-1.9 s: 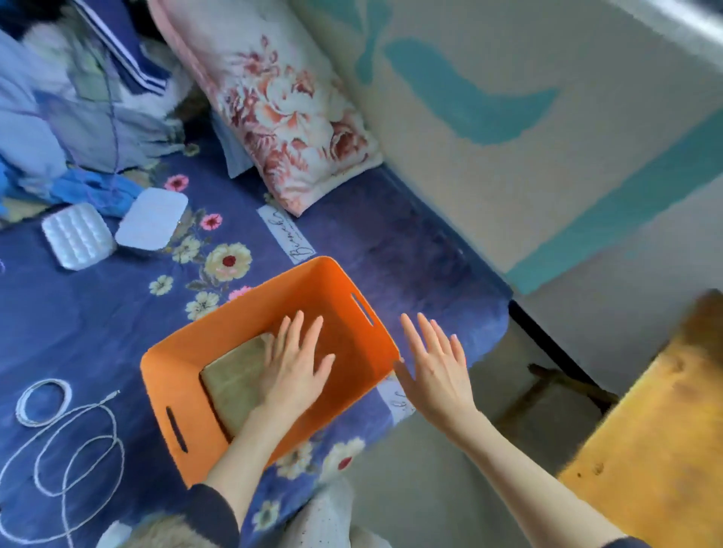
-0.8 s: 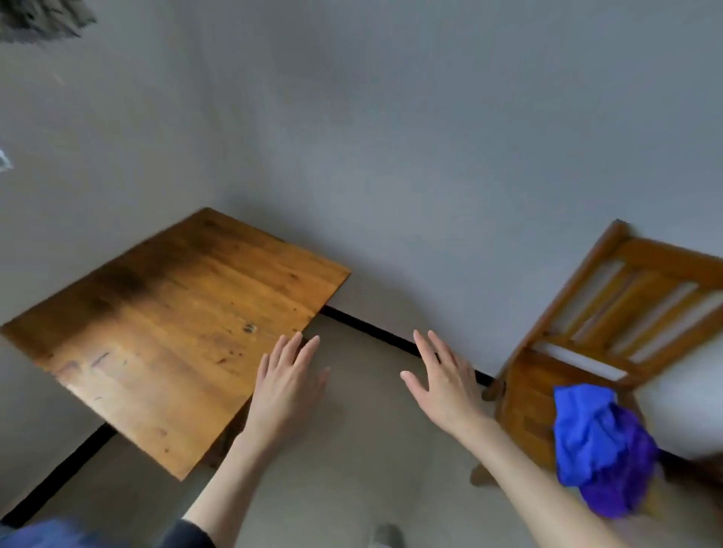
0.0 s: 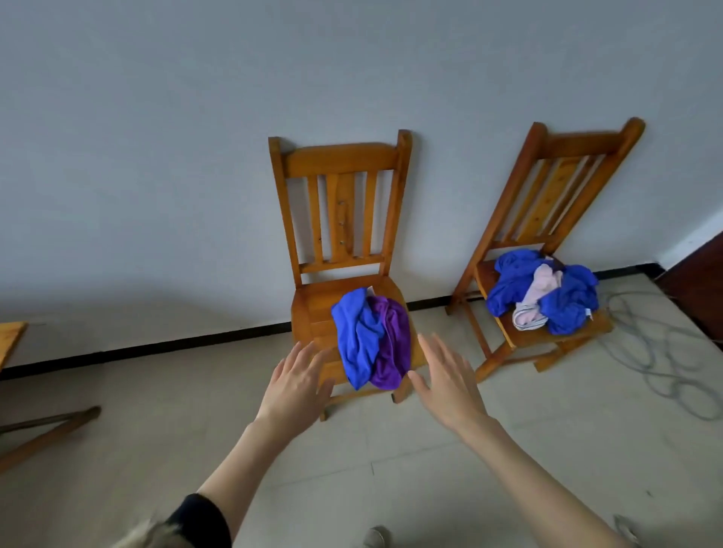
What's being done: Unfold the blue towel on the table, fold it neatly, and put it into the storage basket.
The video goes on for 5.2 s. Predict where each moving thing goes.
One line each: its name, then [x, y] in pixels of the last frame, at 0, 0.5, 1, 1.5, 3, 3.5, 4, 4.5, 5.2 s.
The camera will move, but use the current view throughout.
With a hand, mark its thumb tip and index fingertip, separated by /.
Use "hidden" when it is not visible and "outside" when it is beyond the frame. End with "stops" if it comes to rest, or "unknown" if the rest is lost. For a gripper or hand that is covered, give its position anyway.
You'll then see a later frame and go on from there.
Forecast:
blue towel: [357, 336] [357, 336] [357, 336] [361, 330] [356, 159] [323, 142] [321, 126] [286, 139] [302, 147]
left hand: [333, 373]/[330, 341] [352, 319]/[349, 306] [349, 301]/[346, 294] [348, 298]/[348, 294] [325, 117]/[327, 107] [275, 87]/[285, 85] [280, 66]/[290, 66] [189, 60]/[178, 50] [230, 34]/[244, 30]
right hand: [409, 366]/[420, 329] [402, 302]/[407, 283] [372, 288]/[369, 281] [356, 279]/[355, 285] [325, 93]/[322, 101] [329, 102]/[330, 105] [291, 78]/[295, 76] [288, 93]/[285, 95] [288, 124]/[291, 137]

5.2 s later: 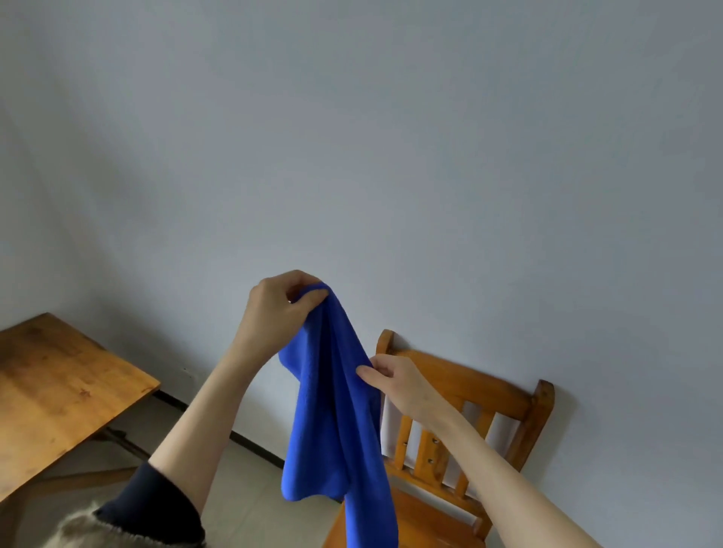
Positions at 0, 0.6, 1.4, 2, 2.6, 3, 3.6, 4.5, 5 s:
blue towel: [337, 412] [163, 470] outside outside outside outside outside outside outside
left hand: [318, 287]/[328, 290] outside/[8, 425] outside outside outside outside outside outside outside
right hand: [356, 364]/[353, 377] [229, 360]/[235, 378] outside [5, 356]/[6, 358] [20, 337]/[12, 340] [19, 335]/[19, 339] outside outside outside

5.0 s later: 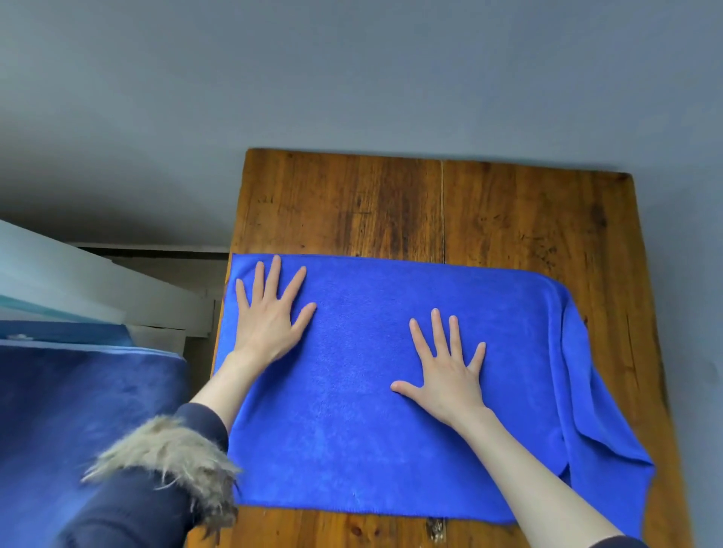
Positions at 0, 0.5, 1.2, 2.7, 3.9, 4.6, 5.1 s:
blue towel: [404, 386] [417, 389] [456, 390] [487, 394] [520, 414] [346, 441] [332, 390]
left hand: [308, 302]/[297, 266] [393, 346]/[387, 305] [516, 421]/[515, 362] [616, 353]/[582, 352] [597, 312]/[591, 314] [284, 262]/[295, 263] [256, 368]/[267, 352]
right hand: [389, 381]/[422, 317] [527, 381]/[534, 359] [688, 330]/[682, 326] [656, 428]/[669, 421] [707, 464]/outside [319, 498]/[331, 491] [357, 371]/[367, 337]

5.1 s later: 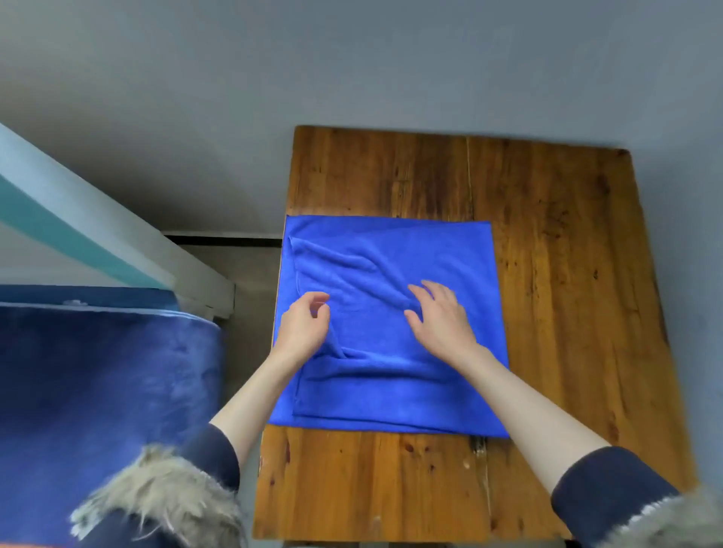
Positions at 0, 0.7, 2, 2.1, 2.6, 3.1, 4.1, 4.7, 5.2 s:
blue towel: [386, 325] [429, 326] [500, 391] [509, 391] [496, 384] [491, 382] [535, 403] [651, 357] outside
left hand: [322, 305]/[327, 295] [400, 340]/[396, 296] [407, 303]/[407, 307] [407, 300]/[409, 305] [394, 273]/[392, 277] [389, 282]/[384, 282] [409, 292]/[405, 296] [424, 220]/[432, 234] [458, 56]/[534, 48]
right hand: [408, 308]/[413, 282] [472, 335]/[487, 298] [536, 281]/[541, 280] [551, 285]/[560, 283] [554, 266]/[557, 264] [538, 268]/[542, 268] [627, 280]/[625, 280] outside outside

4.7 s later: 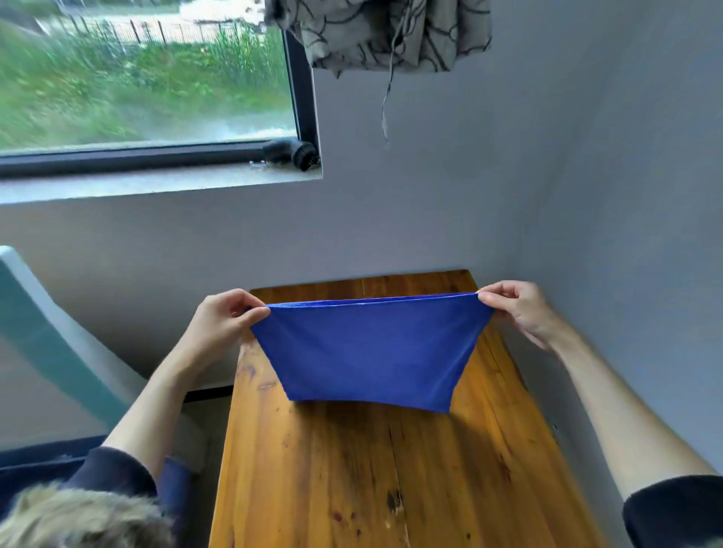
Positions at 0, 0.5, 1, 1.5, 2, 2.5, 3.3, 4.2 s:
blue towel: [371, 350] [369, 331] [368, 326] [361, 301] [379, 464] [380, 449] [374, 428] [374, 428]
left hand: [265, 310]/[265, 314] [238, 263]/[243, 262] [237, 279]/[251, 277] [250, 307]/[260, 302] [286, 525]/[290, 520] [290, 467]/[292, 470] [295, 400]/[296, 398] [357, 426]/[352, 404]
right hand: [479, 298]/[474, 297] [489, 233]/[487, 235] [461, 231]/[454, 240] [467, 260]/[459, 259] [484, 482]/[482, 493] [473, 433]/[470, 440] [439, 374]/[438, 378] [370, 437]/[370, 411]

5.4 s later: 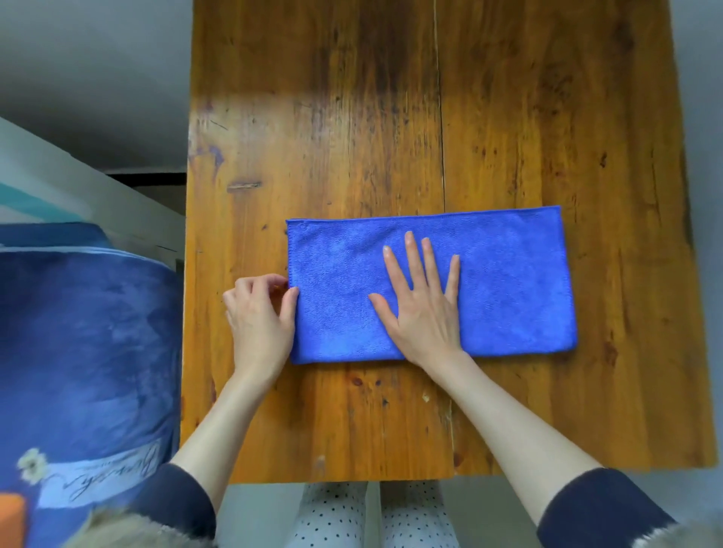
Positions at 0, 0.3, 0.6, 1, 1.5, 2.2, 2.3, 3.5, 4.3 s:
blue towel: [432, 285] [429, 284] [409, 268] [399, 265] [452, 268] [489, 272] [489, 276] [467, 271] [472, 272]
left hand: [290, 287]/[281, 281] [299, 283]/[291, 282] [280, 247]/[274, 247] [273, 241]/[274, 239] [353, 227]/[355, 219] [513, 266]/[516, 261] [530, 275]/[531, 271] [485, 310]/[478, 267] [467, 249]/[465, 210]
right hand: [374, 292]/[389, 249] [375, 292]/[391, 249] [363, 273]/[377, 228] [389, 288]/[406, 245] [422, 282]/[430, 246] [536, 318]/[519, 309] [543, 316]/[530, 327] [532, 232]/[523, 230] [499, 265]/[504, 227]

